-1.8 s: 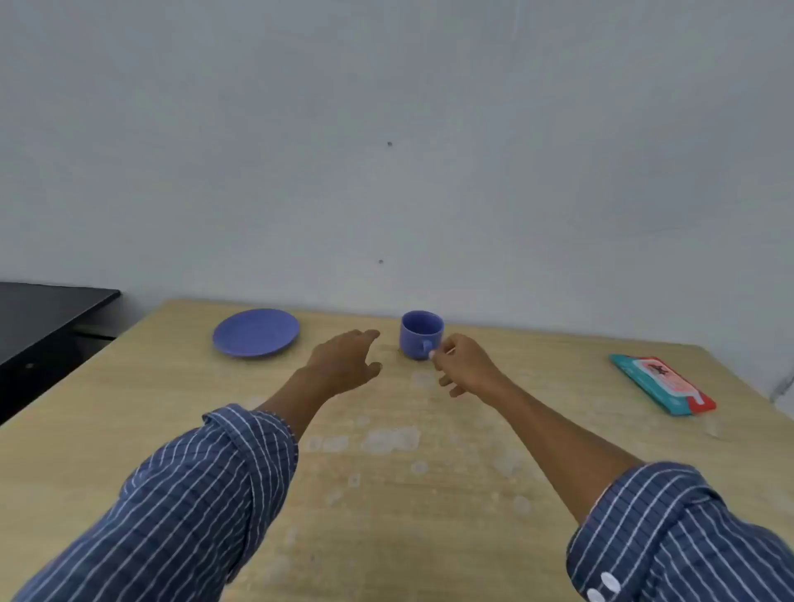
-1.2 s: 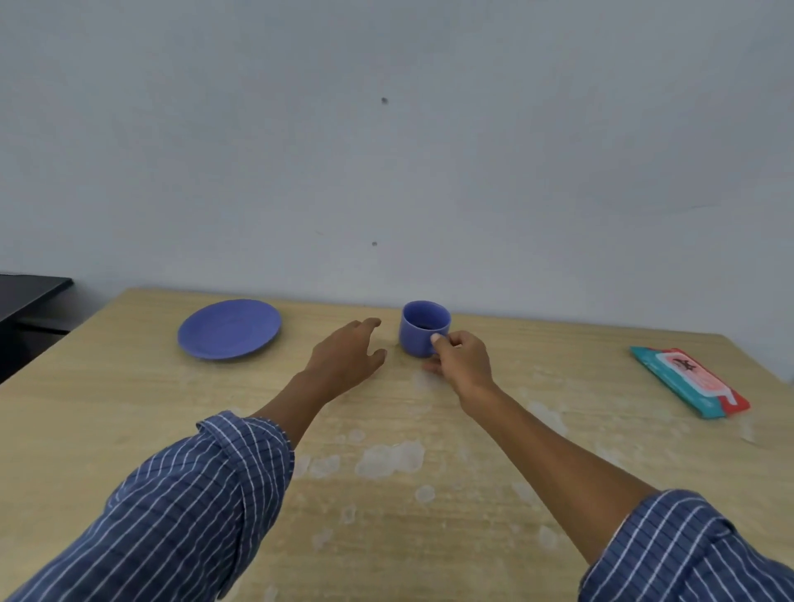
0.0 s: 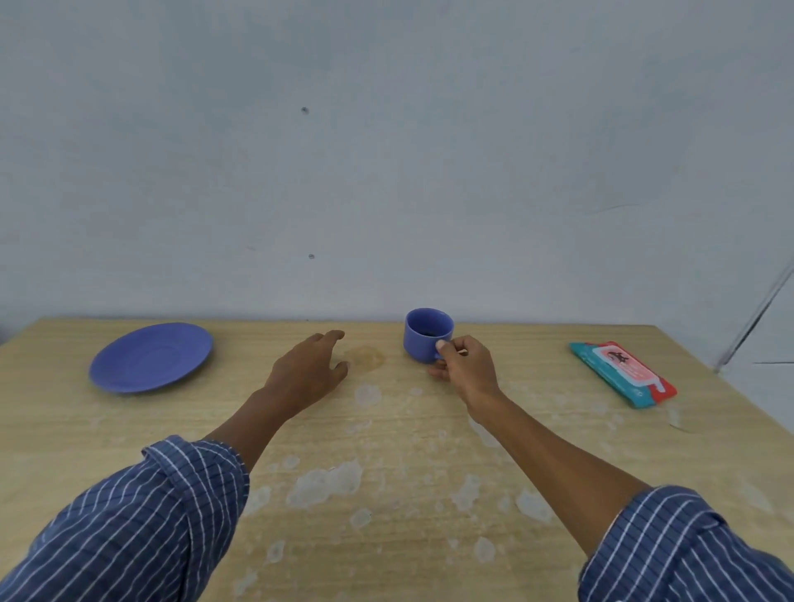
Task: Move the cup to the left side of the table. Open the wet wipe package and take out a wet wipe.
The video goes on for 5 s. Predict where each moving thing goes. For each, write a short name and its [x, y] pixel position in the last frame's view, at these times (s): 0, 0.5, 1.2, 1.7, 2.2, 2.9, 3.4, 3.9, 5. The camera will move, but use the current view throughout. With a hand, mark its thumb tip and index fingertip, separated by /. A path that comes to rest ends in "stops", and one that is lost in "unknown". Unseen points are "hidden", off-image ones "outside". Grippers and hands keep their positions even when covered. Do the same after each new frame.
teal and red wet wipe package: [624, 372] [624, 372] [624, 364] [564, 414] [556, 422] [569, 427] [569, 432] stops
left hand: [348, 360]/[342, 329] [402, 344]/[409, 321] [538, 376]/[546, 357] [543, 414]/[541, 386] [543, 421]/[538, 402] [547, 419]/[547, 385] [559, 425]/[553, 371] [558, 425]/[552, 394] [556, 423]/[551, 413]
right hand: [443, 343]/[446, 353] [478, 348]/[482, 352] [634, 394]/[617, 365] [589, 444]/[567, 415] [565, 428]/[553, 416] [592, 381]/[581, 367] [597, 415]/[583, 395] [578, 418]/[587, 434] [571, 418]/[567, 415]

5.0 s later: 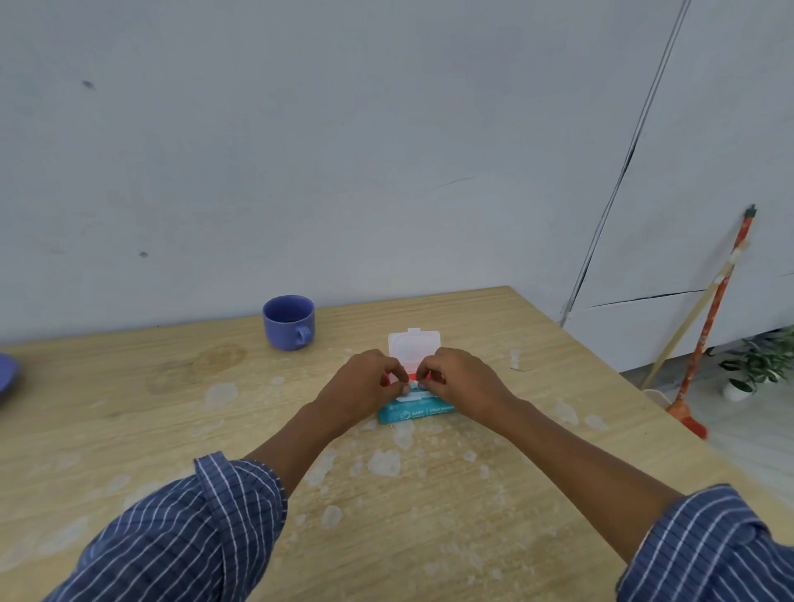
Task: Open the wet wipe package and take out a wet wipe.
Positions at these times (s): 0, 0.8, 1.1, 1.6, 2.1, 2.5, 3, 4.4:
teal and red wet wipe package: [419, 395] [417, 396] [419, 394] [428, 390] [434, 389] [427, 391] [426, 385] [437, 342]
white wet wipe: hidden hidden [421, 375] [451, 330] [472, 350] [470, 391] [482, 394] [470, 361]
left hand: [408, 385]/[407, 377] [408, 388]/[406, 375] [408, 386]/[406, 372] [412, 365]/[410, 352] [419, 386]/[436, 370] [414, 395]/[411, 372] [407, 389]/[402, 340] [416, 334]/[426, 325]
right hand: [420, 378]/[420, 376] [420, 371]/[420, 377] [437, 364]/[428, 370] [473, 301]/[464, 303] [483, 323]/[460, 324] [436, 339]/[418, 328] [457, 355]/[437, 372] [448, 314]/[438, 320]

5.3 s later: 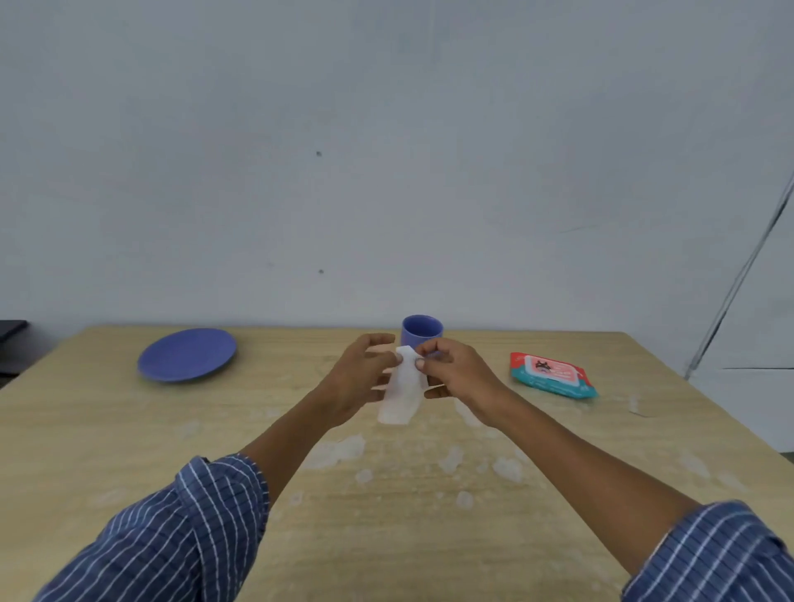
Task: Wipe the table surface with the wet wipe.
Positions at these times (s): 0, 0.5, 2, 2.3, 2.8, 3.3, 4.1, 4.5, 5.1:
white wet wipe: [403, 386] [396, 388] [390, 373] [373, 384] [337, 343] [350, 354] [365, 349] [388, 355] [368, 348]
left hand: [399, 358]/[399, 347] [388, 377]/[389, 374] [371, 368]/[374, 366] [364, 367]/[344, 383] [327, 337]/[328, 341] [352, 365]/[349, 363] [363, 359]/[361, 358] [383, 363]/[382, 371] [361, 354]/[362, 362]
right hand: [418, 362]/[415, 356] [418, 364]/[416, 355] [400, 362]/[394, 362] [379, 375]/[380, 377] [410, 345]/[398, 343] [409, 351]/[400, 350] [424, 350]/[413, 353] stops

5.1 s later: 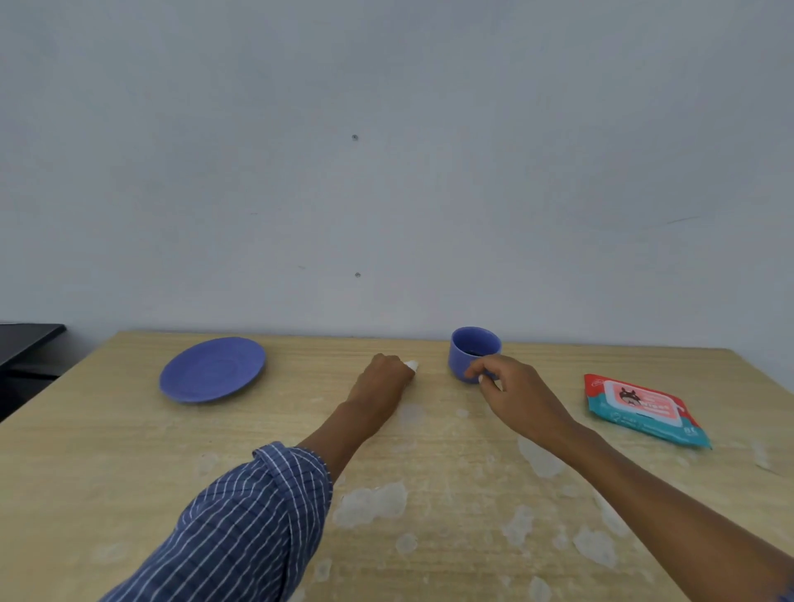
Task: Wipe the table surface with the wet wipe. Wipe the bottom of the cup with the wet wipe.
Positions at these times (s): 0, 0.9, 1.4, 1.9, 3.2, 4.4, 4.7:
blue cup: [475, 351] [475, 351] [474, 354] [476, 353] [476, 349] [485, 349] [491, 358]
white wet wipe: [411, 366] [416, 361] [419, 358] [380, 381] [454, 380] [462, 382] [463, 387]
left hand: [403, 374]/[404, 383] [407, 373]/[408, 378] [416, 359]/[416, 366] [377, 372]/[383, 370] [453, 382]/[461, 367] [459, 378]/[464, 370] [454, 363]/[466, 366]
right hand: [485, 377]/[466, 377] [492, 364]/[489, 373] [490, 366]/[486, 374] [491, 366]/[485, 376] [500, 361]/[492, 369] [521, 367]/[507, 371] [534, 371]/[522, 382]

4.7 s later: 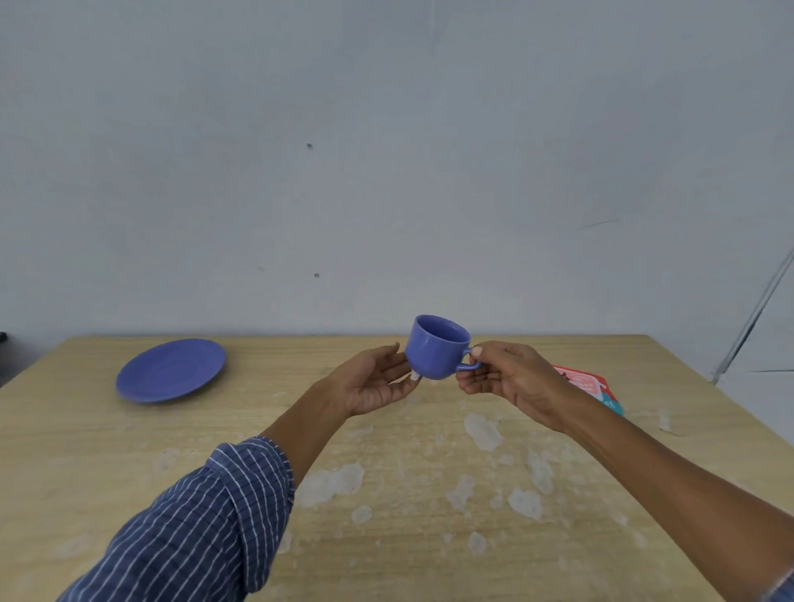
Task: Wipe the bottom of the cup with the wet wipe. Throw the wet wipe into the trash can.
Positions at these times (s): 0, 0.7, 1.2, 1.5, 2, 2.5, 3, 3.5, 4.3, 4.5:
blue cup: [437, 346] [438, 341] [443, 345] [450, 350] [479, 341] [476, 340] [468, 344] [459, 337] [450, 344] [450, 344]
white wet wipe: [414, 375] [434, 388] [415, 376] [408, 371] [379, 361] [430, 352] [424, 364] [430, 375] [387, 376] [353, 389]
left hand: [406, 353]/[417, 356] [401, 351]/[450, 382] [408, 373]/[418, 368] [409, 363]/[412, 354] [377, 355]/[381, 344] [419, 351]/[429, 343] [409, 363]/[421, 360] [411, 375]/[427, 375] [372, 371]/[386, 370] [341, 392]/[349, 383]
right hand: [473, 355]/[463, 365] [476, 349]/[466, 357] [474, 352]/[467, 363] [484, 358]/[475, 368] [502, 353]/[495, 358] [499, 349]/[492, 355] [485, 352]/[479, 358] [475, 344]/[469, 351] [432, 363]/[424, 357] [345, 397]/[350, 383]

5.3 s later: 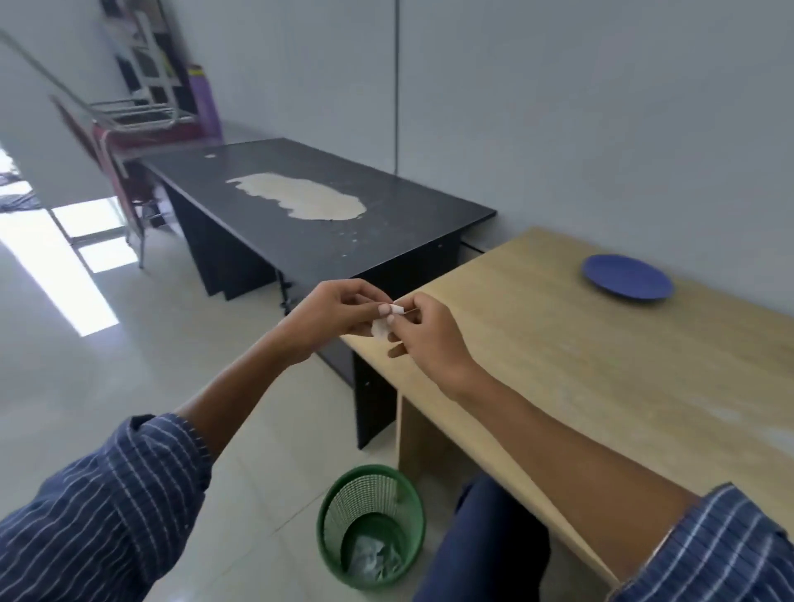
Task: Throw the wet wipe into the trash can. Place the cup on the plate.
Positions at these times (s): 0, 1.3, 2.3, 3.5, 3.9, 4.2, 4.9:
white wet wipe: [386, 321] [336, 397] hidden hidden hidden hidden hidden
blue plate: [628, 277] [628, 277] [630, 277] outside outside outside outside
left hand: [391, 308]/[391, 307] [334, 390]/[339, 390] [611, 278]/[607, 275] outside/[785, 334] outside outside outside
right hand: [391, 312]/[392, 316] [339, 396]/[331, 395] [760, 306]/[739, 304] outside outside outside outside

